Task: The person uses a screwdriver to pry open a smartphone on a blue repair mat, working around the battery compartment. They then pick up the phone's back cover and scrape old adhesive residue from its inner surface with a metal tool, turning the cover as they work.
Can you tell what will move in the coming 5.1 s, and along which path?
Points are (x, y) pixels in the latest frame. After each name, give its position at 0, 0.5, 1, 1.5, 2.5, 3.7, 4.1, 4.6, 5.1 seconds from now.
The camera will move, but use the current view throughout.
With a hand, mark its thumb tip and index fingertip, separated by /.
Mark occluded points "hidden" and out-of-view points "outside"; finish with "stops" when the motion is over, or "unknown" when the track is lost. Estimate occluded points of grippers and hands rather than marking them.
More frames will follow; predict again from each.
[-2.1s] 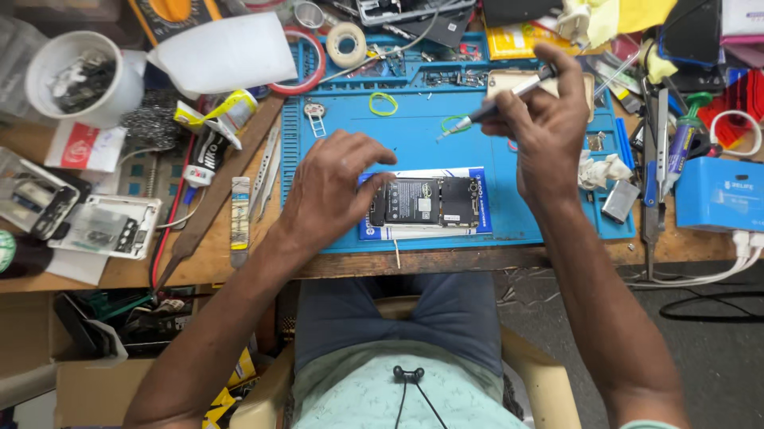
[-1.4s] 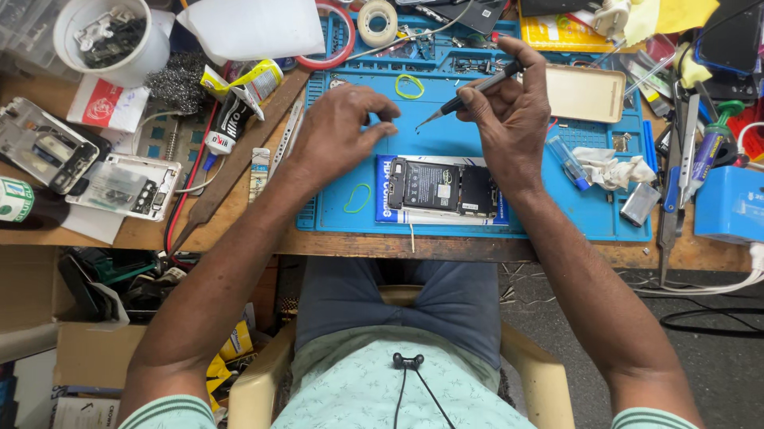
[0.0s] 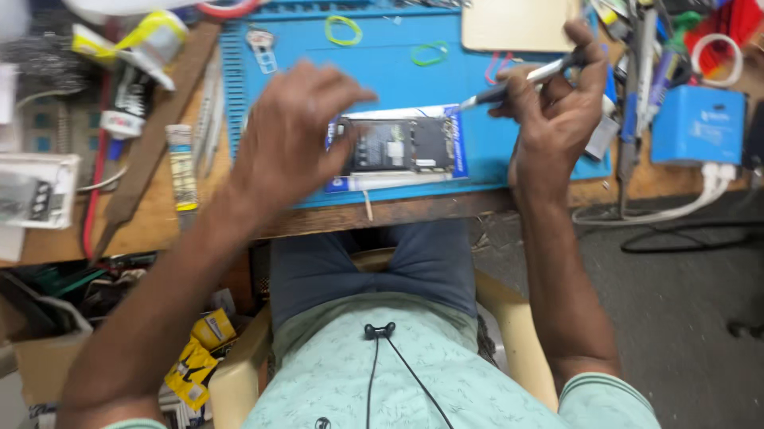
black and silver precision screwdriver: (516, 83) (506, 136) (493, 129) (509, 94) (510, 126) (517, 125) (501, 125) (481, 119) (472, 120)
left hand: (356, 133)/(364, 103) (399, 181)/(405, 157) (395, 177)/(399, 154) (415, 178)/(416, 134) (419, 187)/(421, 137) (423, 186)/(423, 135) (424, 181)/(423, 135) (423, 201)/(425, 137) (423, 210)/(424, 140)
right hand: (510, 76)/(564, 39) (503, 126)/(555, 88) (490, 121)/(542, 81) (509, 83)/(563, 45) (507, 119)/(557, 81) (510, 122)/(563, 89) (485, 124)/(531, 85) (450, 128)/(469, 72) (461, 134)/(471, 84)

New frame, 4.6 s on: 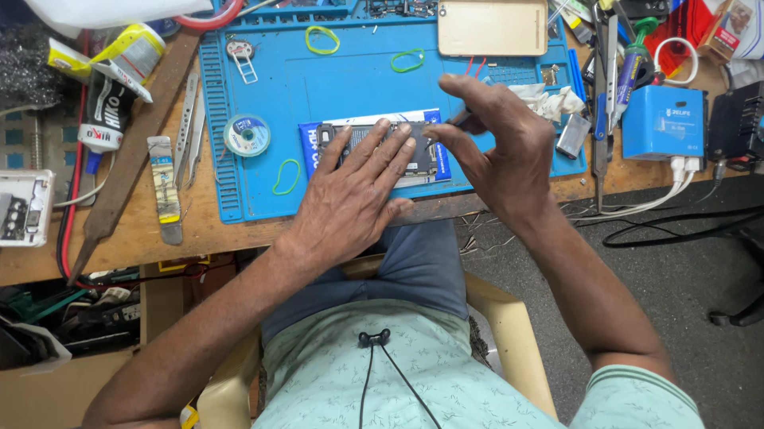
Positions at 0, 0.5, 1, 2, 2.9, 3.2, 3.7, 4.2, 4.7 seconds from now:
black and silver precision screwdriver: (458, 119) (450, 121) (465, 119) (456, 111) (525, 61) (504, 115) (513, 139) stops
opened black smartphone with exposed battery: (380, 151) (379, 150) (376, 149) (375, 151) (374, 139) (379, 138) (384, 91) (392, 136) (378, 145)
left hand: (408, 203)/(407, 141) (408, 212)/(406, 143) (408, 212)/(404, 142) (405, 212)/(402, 143) (364, 172)/(361, 101) (349, 176)/(351, 104) (357, 101)/(353, 77) (235, 100)/(214, 79) (290, 185)/(278, 151)
right hand: (430, 130)/(444, 75) (441, 136)/(448, 87) (438, 133)/(455, 77) (439, 127)/(452, 72) (495, 84)/(547, 0) (494, 130)/(495, 92) (436, 128)/(444, 87) (414, 123)/(402, 98) (502, 49)/(506, 40)

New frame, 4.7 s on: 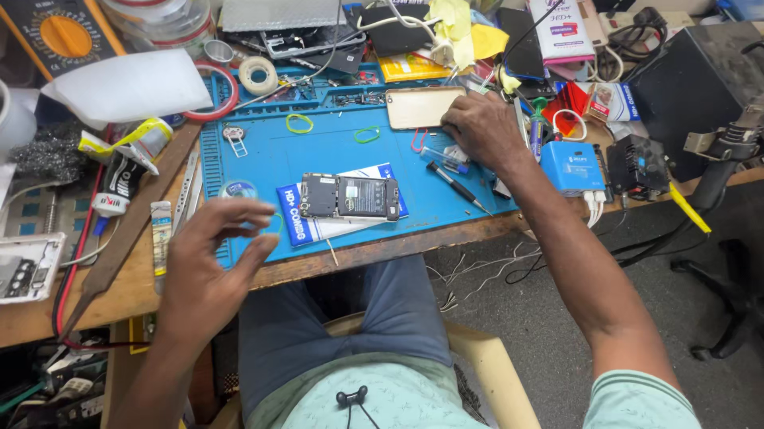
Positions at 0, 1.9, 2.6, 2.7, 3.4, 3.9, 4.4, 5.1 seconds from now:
gold phone back cover: (426, 107) (278, 92) (275, 101) (278, 103) (290, 112) (329, 115) (325, 153) (320, 164)
thin pale metal strip: (332, 251) hidden (343, 105) (340, 101) (344, 97) (351, 101) (357, 104) (337, 134)
left hand: (276, 238)/(265, 210) (280, 106)/(251, 63) (262, 86)/(302, 78) (262, 87)/(302, 84) (258, 88)/(327, 94) (293, 121)/(309, 110) (299, 141)/(317, 145) (292, 142)/(304, 143)
right hand: (443, 127)/(445, 121) (363, 271)/(338, 266) (353, 100)/(350, 103) (350, 97)/(346, 99) (356, 110)/(356, 104) (369, 103)/(367, 103) (366, 107)/(365, 107) (346, 137)/(345, 142)

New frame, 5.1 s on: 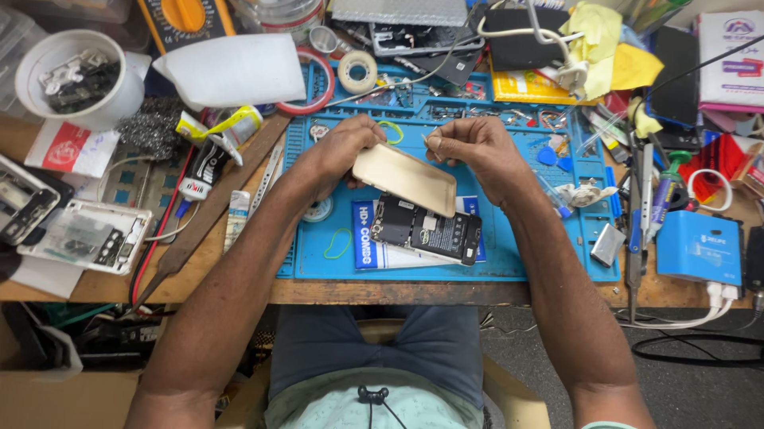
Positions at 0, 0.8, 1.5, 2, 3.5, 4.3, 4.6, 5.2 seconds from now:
thin pale metal strip: (425, 141) (393, 146) (390, 145) (392, 145) hidden hidden hidden hidden
right hand: (432, 144)/(430, 148) (403, 152)/(398, 143) (397, 150)/(399, 145) (397, 151)/(398, 145) (396, 153)/(398, 144) (404, 154)/(403, 147) (402, 153)/(405, 146) (397, 150)/(405, 145)

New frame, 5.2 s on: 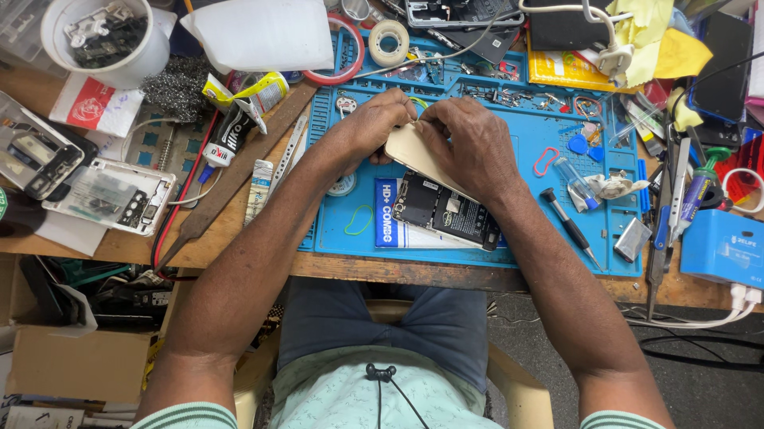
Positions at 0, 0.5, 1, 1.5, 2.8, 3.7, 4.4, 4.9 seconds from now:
gold phone back cover: (427, 160) (430, 160) (445, 144) (438, 143) (439, 147) (446, 146) stops
left hand: (404, 115)/(415, 119) (406, 114)/(417, 118) (420, 99)/(431, 103) (429, 127)/(435, 100) (426, 119)/(432, 109) (437, 126)/(435, 111) (444, 135)/(442, 106) (437, 120)/(433, 108)
right hand: (421, 129)/(430, 124) (422, 130)/(426, 122) (443, 111)/(441, 109) (438, 110)/(440, 106) (435, 111)/(438, 109) (439, 108)/(443, 107) (445, 105)/(448, 102) (446, 104)/(441, 104)

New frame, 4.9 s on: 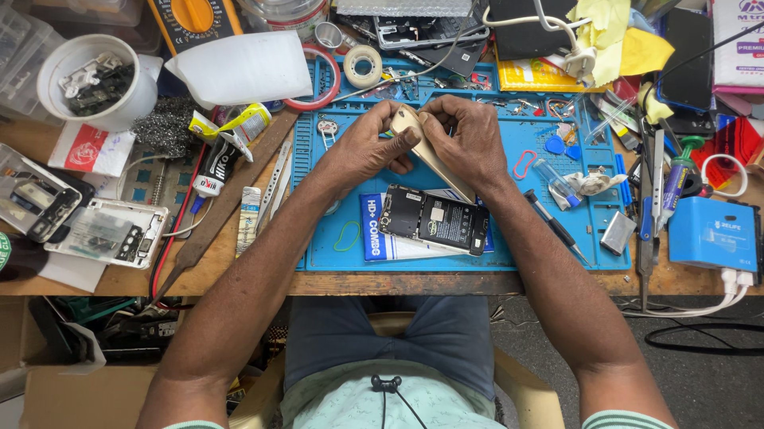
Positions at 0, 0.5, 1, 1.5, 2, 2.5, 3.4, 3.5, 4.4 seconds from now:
gold phone back cover: (431, 155) (426, 150) (423, 151) (422, 150) (423, 147) (422, 150) (408, 169) stops
left hand: (415, 133)/(414, 122) (406, 126)/(406, 119) (404, 128)/(399, 121) (403, 127)/(396, 123) (400, 125)/(396, 122) (407, 131)/(400, 119) (393, 138)/(385, 132) (393, 138)/(385, 133) (396, 140)/(395, 135)
right hand: (425, 117)/(421, 117) (432, 122)/(428, 115) (424, 130)/(424, 128) (421, 129)/(423, 128) (435, 127)/(428, 121) (426, 131)/(427, 129) (412, 146)/(415, 139) stops

